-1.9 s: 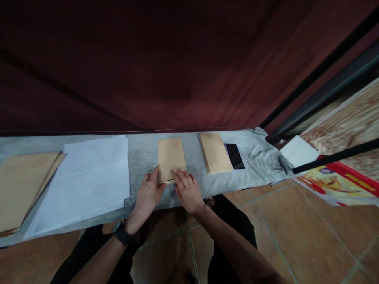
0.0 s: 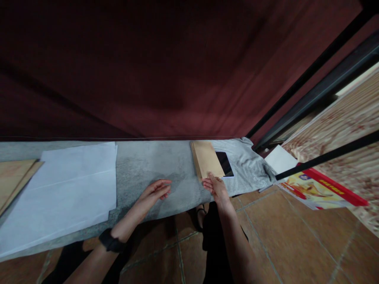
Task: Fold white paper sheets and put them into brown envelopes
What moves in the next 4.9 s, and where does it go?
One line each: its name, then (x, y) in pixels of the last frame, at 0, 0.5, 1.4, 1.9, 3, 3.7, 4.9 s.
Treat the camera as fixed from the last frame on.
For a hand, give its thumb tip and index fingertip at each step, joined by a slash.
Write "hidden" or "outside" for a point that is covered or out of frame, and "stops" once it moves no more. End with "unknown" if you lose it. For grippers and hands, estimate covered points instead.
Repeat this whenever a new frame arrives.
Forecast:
white paper sheet: (66, 192) (66, 192) (66, 192) (66, 192) (71, 192) (105, 192) (161, 172)
stack of white paper: (66, 195) (66, 195) (66, 195) (66, 195) (66, 195) (98, 195) (73, 192)
left hand: (171, 187)/(172, 184) (168, 188)/(169, 184) (168, 191)/(168, 187) (140, 193)/(140, 183) (100, 222)/(108, 212) (131, 215)/(143, 210) (31, 202)/(23, 192)
right hand: (207, 171)/(207, 179) (209, 174)/(206, 183) (206, 178)/(205, 184) (177, 192)/(177, 195) (170, 188)/(167, 191) (166, 185)/(163, 192) (188, 176)/(186, 176)

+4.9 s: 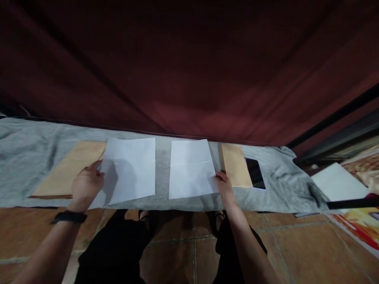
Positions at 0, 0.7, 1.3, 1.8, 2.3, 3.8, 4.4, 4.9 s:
left hand: (106, 170)/(102, 162) (108, 167)/(108, 163) (200, 169)/(204, 161) (187, 161)/(187, 152) (207, 163)/(210, 157) (176, 195)/(181, 194) (173, 185)/(172, 185) (172, 177)/(170, 181)
right hand: (214, 177)/(212, 175) (216, 184)/(213, 179) (204, 178)/(203, 169) (197, 180)/(203, 169) (199, 181)/(206, 171) (220, 194)/(205, 186) (211, 186)/(211, 193) (211, 182)/(208, 184)

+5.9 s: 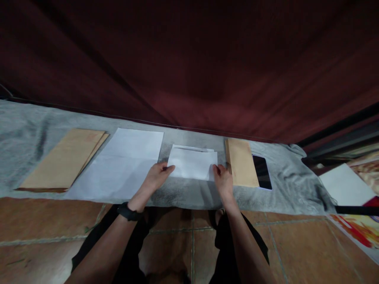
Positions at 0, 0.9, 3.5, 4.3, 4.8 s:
stack of white paper: (124, 163) (136, 150) (134, 160) stops
right hand: (215, 167)/(213, 171) (213, 170)/(215, 171) (214, 171)/(214, 170) (216, 172)/(217, 168) (200, 173)/(204, 162)

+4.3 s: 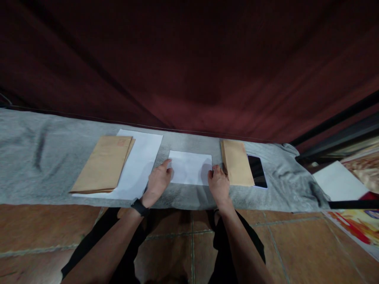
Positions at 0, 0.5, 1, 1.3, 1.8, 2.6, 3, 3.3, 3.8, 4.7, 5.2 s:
left hand: (169, 169)/(168, 161) (169, 170)/(169, 163) (194, 175)/(197, 166) (190, 173)/(191, 162) (182, 167)/(181, 156) (188, 167)/(188, 156) (181, 166)/(178, 155) (179, 167)/(176, 155) (192, 182)/(194, 169) (182, 173)/(179, 160) (188, 171)/(188, 159)
right hand: (212, 172)/(213, 169) (197, 174)/(200, 163) (199, 174)/(200, 163) (198, 174)/(202, 163) (203, 172)/(207, 161) (192, 166)/(195, 157) (199, 169)/(203, 158) (202, 169)/(207, 159) (193, 176)/(194, 164) (200, 175)/(203, 163) (198, 171)/(200, 160)

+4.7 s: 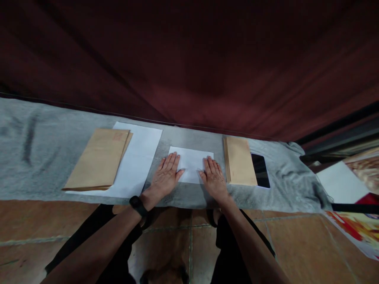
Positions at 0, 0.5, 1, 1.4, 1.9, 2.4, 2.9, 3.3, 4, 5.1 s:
left hand: (182, 171)/(179, 157) (188, 169)/(188, 156) (189, 164)/(188, 153) (185, 163)/(181, 150) (178, 161)/(173, 149) (191, 174)/(192, 161) (183, 167)/(182, 155) (179, 166)/(175, 153) (175, 161)/(172, 148) (190, 171)/(190, 160)
right hand: (201, 173)/(205, 160) (199, 169)/(201, 157) (194, 167)/(196, 156) (199, 166)/(203, 155) (203, 166)/(208, 155) (195, 170)/(197, 158) (199, 168)/(203, 157) (204, 164)/(208, 154) (209, 161)/(206, 162) (204, 167)/(200, 162)

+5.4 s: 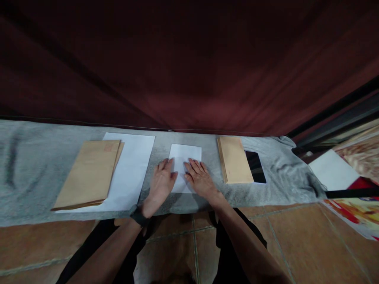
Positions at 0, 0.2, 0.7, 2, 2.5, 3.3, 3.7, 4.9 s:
white paper sheet: (185, 167) (184, 170) (185, 175) (186, 175) (185, 175) (186, 167) (186, 170) (188, 157)
left hand: (173, 171)/(172, 159) (171, 174)/(170, 158) (170, 178)/(172, 160) (163, 181)/(177, 171) (163, 199)/(178, 183) (174, 175)/(174, 175) (174, 181)/(174, 183) (176, 174)/(168, 176)
right hand: (186, 175)/(184, 164) (189, 172)/(186, 164) (188, 172)/(185, 162) (205, 179)/(197, 168) (209, 198)/(196, 183) (203, 175)/(200, 178) (203, 179)/(200, 181) (204, 162)/(199, 161)

